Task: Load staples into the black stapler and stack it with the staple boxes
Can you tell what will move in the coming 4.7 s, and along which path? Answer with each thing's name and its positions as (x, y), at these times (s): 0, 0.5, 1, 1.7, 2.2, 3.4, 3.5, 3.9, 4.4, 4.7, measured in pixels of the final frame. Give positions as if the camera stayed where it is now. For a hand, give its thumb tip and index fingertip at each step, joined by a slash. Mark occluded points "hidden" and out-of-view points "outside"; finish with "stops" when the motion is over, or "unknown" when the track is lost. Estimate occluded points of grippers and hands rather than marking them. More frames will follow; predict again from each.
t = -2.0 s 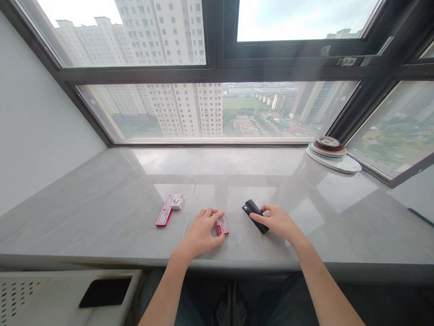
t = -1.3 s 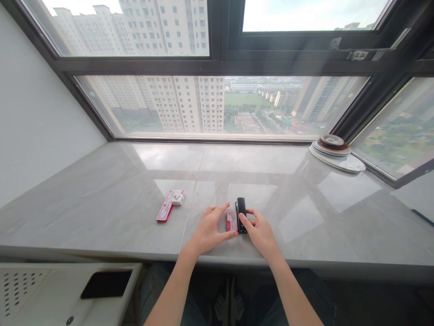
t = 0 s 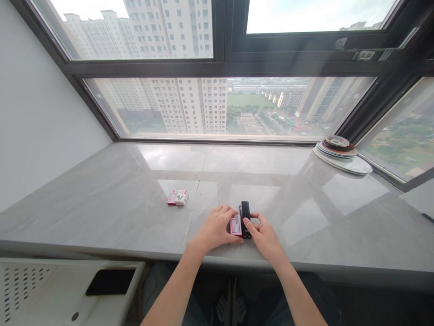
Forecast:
black stapler: (245, 218) (245, 218) (244, 217) (246, 217) (246, 218) (288, 210) (301, 209) (317, 211) (313, 209) (313, 209)
pink staple box: (236, 225) (304, 221) stops
pink staple box: (172, 198) (172, 198) (175, 212) (237, 222) (237, 222) (283, 215) (296, 215) (310, 215) (306, 214) (306, 214)
small white patterned box: (181, 197) (181, 197) (181, 197) (181, 197) (187, 196) (274, 200) (286, 198) (297, 199) stops
left hand: (244, 243)/(241, 218) (203, 198)/(207, 190) (176, 221)/(175, 206) (240, 237)/(245, 213) (186, 192)/(186, 192) (276, 199)/(260, 188) (288, 199)/(272, 189) (304, 199)/(281, 190) (225, 220)/(226, 211) (230, 221)/(229, 204)
right hand: (246, 219)/(247, 218) (246, 218)/(246, 218) (245, 218)/(245, 218) (246, 219)/(247, 220) (243, 239)/(250, 216) unknown

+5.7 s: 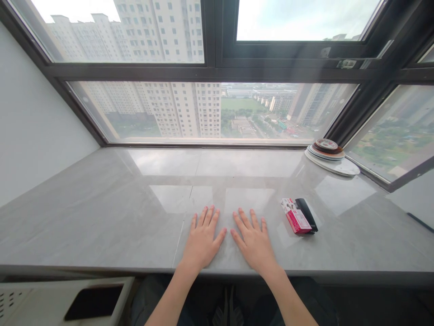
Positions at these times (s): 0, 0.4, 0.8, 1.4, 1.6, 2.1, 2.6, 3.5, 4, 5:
black stapler: (307, 215) (307, 215) (307, 215) (307, 215) (307, 215) (307, 215) (307, 215) (295, 213) (234, 214) (257, 220)
pink staple box: (298, 226) (298, 226) (298, 226) (298, 226) (298, 226) (298, 226) (298, 226) (298, 226) (241, 224) (165, 221)
pink staple box: (300, 219) (300, 219) (300, 219) (300, 219) (300, 219) (300, 219) (300, 219) (300, 219) (217, 216) (176, 205)
small white patterned box: (288, 205) (288, 205) (288, 205) (288, 205) (288, 205) (288, 205) (288, 205) (288, 205) (219, 205) (217, 199)

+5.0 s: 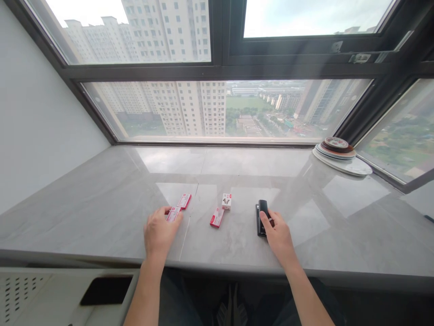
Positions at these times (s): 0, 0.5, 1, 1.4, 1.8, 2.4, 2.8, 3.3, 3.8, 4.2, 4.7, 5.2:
black stapler: (262, 217) (259, 217) (237, 215) (225, 213) (245, 214) (245, 213) (245, 212) (249, 214) (246, 215) (246, 214) (245, 214) (230, 212)
pink staple box with red label: (217, 216) (222, 224) (228, 234) (224, 237) (225, 235) (237, 231) (230, 232) (222, 232) (228, 233) (233, 232) (235, 233) (236, 237)
silver strip of staples: hidden hidden hidden hidden hidden hidden (224, 216) (222, 218) (227, 234) hidden hidden hidden
left hand: (179, 212)/(173, 209) (228, 216)/(227, 206) (235, 242)/(235, 223) (229, 243)/(228, 221) (223, 242)/(224, 224) (223, 239)/(223, 230) (223, 238)/(225, 223) (223, 239)/(223, 228) (223, 238)/(221, 227) (223, 229)/(224, 225) (234, 230)/(233, 221) (240, 240)/(240, 227)
right hand: (264, 214)/(261, 213) (256, 218)/(262, 208) (241, 218)/(234, 210) (216, 213)/(220, 212) (278, 206)/(270, 208) (246, 227)/(250, 236) (231, 215)/(230, 219) (222, 216)/(221, 217) (235, 233)/(235, 236) (245, 230)/(249, 238) (258, 211)/(256, 206) (232, 215)/(235, 210)

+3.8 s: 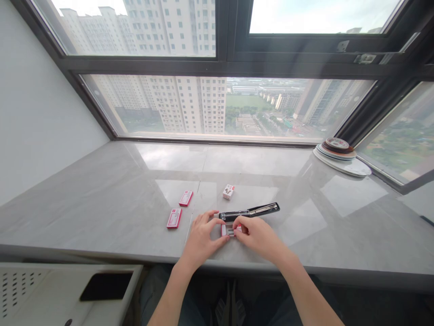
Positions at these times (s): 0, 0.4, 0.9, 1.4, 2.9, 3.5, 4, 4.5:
black stapler: (249, 213) (250, 213) (249, 212) (233, 210) (246, 213) (190, 208) (187, 206) (186, 207)
pink staple box with red label: (232, 231) (237, 230) (239, 231) (240, 235) hidden hidden hidden hidden
pink staple box: (186, 197) (186, 197) (186, 197) (186, 197) (219, 193) hidden hidden hidden
small white patterned box: (229, 191) (229, 191) (229, 191) (229, 191) (229, 195) (183, 197) (180, 196) (178, 196)
left hand: (226, 236)/(225, 225) (227, 227)/(228, 223) (238, 228)/(237, 219) (243, 238)/(243, 225) (230, 208)/(232, 197) (184, 212)/(186, 202) (178, 208)/(182, 200) (178, 209)/(182, 199)
right hand: (239, 231)/(239, 234) (248, 228)/(252, 236) (262, 210)/(260, 205) (236, 213)/(238, 208) (247, 216)/(246, 207) (190, 230)/(191, 208) (186, 225)/(189, 205) (188, 225)/(197, 200)

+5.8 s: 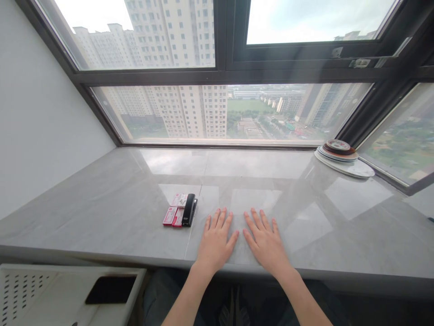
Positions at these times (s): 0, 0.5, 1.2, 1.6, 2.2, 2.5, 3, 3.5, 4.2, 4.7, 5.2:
black stapler: (189, 210) (189, 210) (189, 210) (189, 210) (189, 210) (190, 208) (229, 206) (241, 208) (252, 210) stops
pink staple box with red label: (178, 218) (178, 218) (178, 218) (178, 218) (178, 218) (178, 218) (178, 218) (178, 218) (182, 217) (243, 236) (244, 233)

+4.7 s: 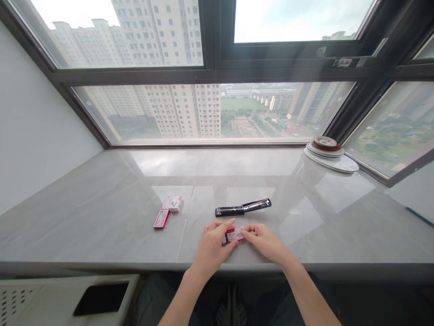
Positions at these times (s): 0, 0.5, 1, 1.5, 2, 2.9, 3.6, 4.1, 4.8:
black stapler: (243, 208) (243, 208) (243, 208) (243, 208) (243, 208) (250, 217) (248, 217) (238, 218) (253, 210)
silver strip of staples: hidden (236, 232) (236, 235) (237, 238) (240, 234) (226, 221) (229, 221) hidden hidden
left hand: (234, 241)/(235, 220) (232, 238)/(234, 219) (231, 238)/(233, 219) (227, 227)/(228, 224) (232, 234)/(235, 230) (228, 229)/(227, 222) (228, 228)/(226, 221) (229, 228)/(227, 221) (233, 244)/(254, 241)
right hand: (242, 229)/(244, 240) (244, 227)/(243, 232) (250, 227)/(247, 227) (242, 239)/(241, 231) (238, 239)/(234, 230) (229, 220)/(228, 220) (243, 227)/(241, 226) (242, 218)/(242, 214) (250, 207)/(252, 206)

